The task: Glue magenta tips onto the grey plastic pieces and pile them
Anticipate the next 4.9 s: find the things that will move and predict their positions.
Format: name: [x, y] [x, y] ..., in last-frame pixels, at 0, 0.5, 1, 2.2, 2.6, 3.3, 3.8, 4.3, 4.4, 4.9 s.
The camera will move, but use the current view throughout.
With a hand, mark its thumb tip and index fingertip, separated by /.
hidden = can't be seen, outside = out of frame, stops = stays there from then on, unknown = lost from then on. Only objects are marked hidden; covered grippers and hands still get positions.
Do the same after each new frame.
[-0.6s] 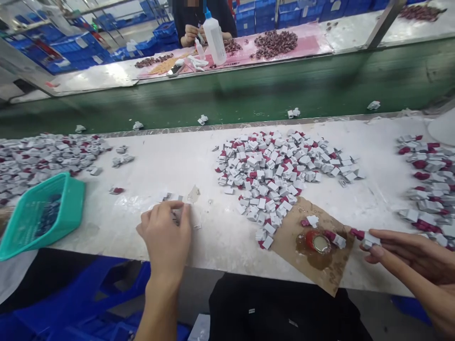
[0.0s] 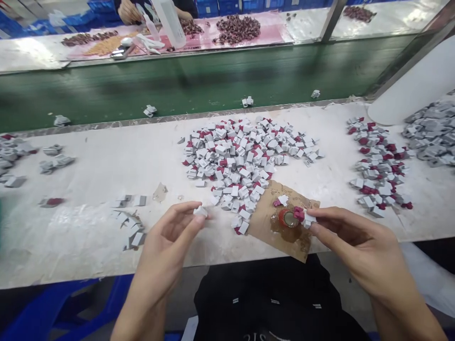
grey piece with magenta tip: [304, 217] [304, 215] [306, 217] [302, 178] [283, 126] [237, 83] [234, 89] stops
small grey plastic piece: [200, 212] [203, 213] [202, 206] [284, 178] [269, 130] [233, 80] [223, 93] stops
grey piece with magenta tip: [316, 94] [316, 94] [316, 94] [316, 94] [316, 94] [254, 83] [288, 139] [334, 212] [334, 213] [309, 215]
small grey plastic piece: hidden hidden hidden hidden hidden hidden hidden hidden [125, 209] [207, 207]
left hand: [204, 210]/[199, 206] [207, 217]/[205, 209] [208, 210]/[203, 205] [291, 187]/[295, 180] [283, 144]/[268, 147] [239, 81]/[233, 85] [236, 94]/[233, 83] [124, 217]/[117, 213] [129, 205]/[129, 204] [203, 212]/[205, 206]
right hand: [309, 222]/[306, 214] [310, 221]/[307, 213] [309, 223]/[302, 219] [295, 188]/[290, 179] [277, 149]/[274, 145] [243, 81]/[245, 80] unknown

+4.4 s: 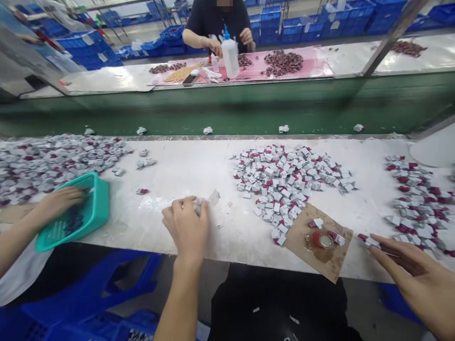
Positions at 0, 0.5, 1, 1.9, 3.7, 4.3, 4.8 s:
grey piece with magenta tip: [368, 241] [350, 236] [345, 234] [364, 227] [300, 120] [296, 132] [296, 132]
small grey plastic piece: [198, 204] [281, 208] [298, 212] [332, 215] [298, 121] [292, 133] [292, 133]
grey piece with magenta tip: [358, 127] [358, 127] [358, 127] [358, 127] [363, 194] [366, 234] [358, 232]
small grey plastic piece: hidden hidden hidden hidden hidden [198, 222] [222, 208]
left hand: [201, 201]/[197, 200] [254, 216]/[253, 212] [260, 223]/[271, 224] [289, 222]/[288, 216] [297, 124]/[291, 118] [204, 219]/[194, 220] [224, 212]/[217, 210]
right hand: [370, 246]/[371, 242] [349, 247]/[347, 237] [346, 246]/[339, 237] [363, 231]/[356, 222] [354, 202]/[351, 200] [369, 237]/[367, 233] [361, 243]/[357, 232]

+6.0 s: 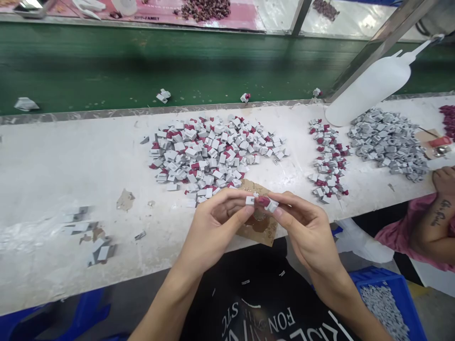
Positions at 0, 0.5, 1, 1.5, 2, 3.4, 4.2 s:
grey piece with magenta tip: [268, 203] [259, 202] [200, 102] [229, 92] [175, 89] stops
small grey plastic piece: [250, 200] [249, 200] [194, 103] [225, 93] [169, 92] stops
grey piece with magenta tip: [245, 97] [245, 97] [267, 134] [282, 160] [289, 197] [272, 214] [273, 214]
small grey plastic piece: hidden hidden hidden hidden hidden [234, 214] [259, 209]
left hand: [259, 204]/[256, 198] [257, 206]/[257, 202] [203, 118]/[201, 114] [233, 84]/[226, 83] [136, 210]/[135, 200] [238, 216]/[236, 209] [263, 210]/[263, 204]
right hand: [270, 208]/[267, 196] [258, 209]/[252, 201] [213, 94]/[208, 89] [274, 162]/[274, 167] [293, 203]/[295, 202] [275, 220]/[270, 217] [271, 216]/[268, 207]

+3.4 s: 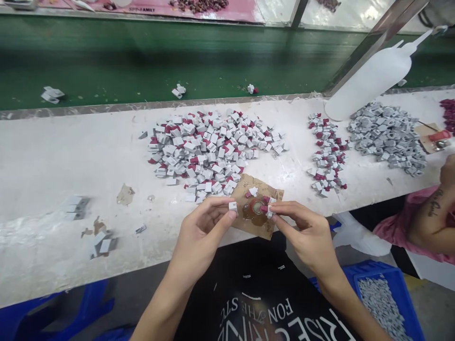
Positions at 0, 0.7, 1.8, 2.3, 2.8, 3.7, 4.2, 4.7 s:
grey piece with magenta tip: [269, 206] [270, 204] [186, 66] [211, 76] [169, 81] stops
small grey plastic piece: [232, 206] [258, 200] [178, 70] [172, 76] [164, 84] stops
grey piece with magenta tip: [252, 89] [252, 89] hidden [282, 169] [287, 193] [267, 208] [267, 202] [261, 202]
small grey plastic piece: hidden hidden hidden hidden [57, 212] [155, 203] [248, 197] [253, 199]
left hand: [236, 209]/[235, 203] [261, 203]/[261, 198] [190, 93]/[187, 88] [226, 71]/[218, 68] [74, 208]/[69, 200] [159, 208]/[153, 203] [255, 198]/[255, 195] [259, 205]/[262, 202]
right hand: [273, 213]/[268, 210] [269, 208]/[266, 200] [205, 88]/[199, 83] [278, 175]/[280, 173] [289, 198]/[290, 193] [269, 215]/[262, 209] [267, 206]/[266, 196] [259, 208]/[255, 200]

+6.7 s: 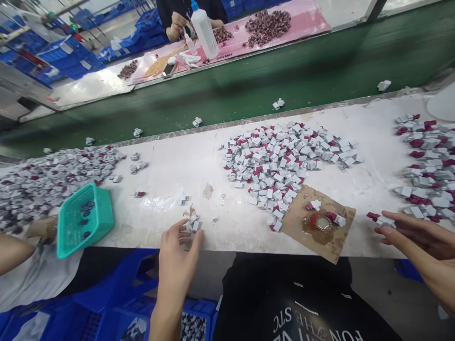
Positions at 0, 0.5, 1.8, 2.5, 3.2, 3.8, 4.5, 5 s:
grey piece with magenta tip: [381, 220] [385, 229] [362, 211] [302, 167] [298, 98] [212, 112] stops
small grey plastic piece: [195, 225] [205, 220] [321, 204] [286, 171] [293, 101] [208, 115] stops
grey piece with magenta tip: [384, 85] [384, 85] [384, 85] [384, 85] [367, 95] [383, 212] [365, 233] [346, 222]
left hand: [202, 228]/[190, 220] [214, 223]/[207, 219] [353, 213]/[350, 205] [318, 166]/[313, 159] [313, 81]/[305, 84] [227, 211]/[224, 200] [244, 207]/[239, 204] [243, 220]/[242, 210]
right hand: [376, 224]/[383, 218] [377, 234]/[382, 227] [373, 219]/[368, 206] [333, 129]/[323, 124] [344, 109]/[347, 105] [388, 221]/[385, 213] [363, 236]/[361, 228] [346, 230]/[338, 221]

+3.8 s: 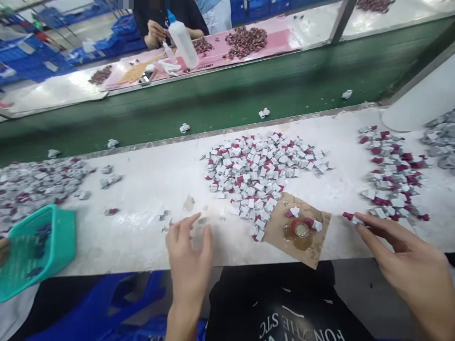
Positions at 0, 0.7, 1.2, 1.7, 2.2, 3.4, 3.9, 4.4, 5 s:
grey piece with magenta tip: [352, 219] [335, 243] [318, 234] [330, 237] [329, 239] [280, 105] [259, 119] stops
small grey plastic piece: hidden [228, 233] [229, 235] [279, 235] [315, 232] [277, 107] [255, 122] stops
grey piece with magenta tip: [347, 94] [347, 94] [347, 94] [347, 94] [347, 94] [317, 137] [338, 215] [324, 228] [318, 234]
small grey plastic piece: hidden [191, 220] [191, 220] [191, 220] [191, 220] hidden hidden [218, 220] [252, 229]
left hand: [207, 226]/[205, 215] [224, 222]/[221, 218] [224, 235]/[225, 223] [275, 233]/[269, 224] [313, 235]/[312, 227] [287, 96]/[279, 97] [188, 200]/[192, 191] [222, 221]/[218, 219] [256, 230]/[251, 225]
right hand: [358, 226]/[356, 218] [336, 244]/[334, 235] [321, 239]/[314, 230] [325, 238]/[326, 225] [316, 237]/[314, 227] [311, 140]/[309, 141] [342, 218]/[342, 216] [332, 233]/[327, 222] [319, 239]/[313, 230]

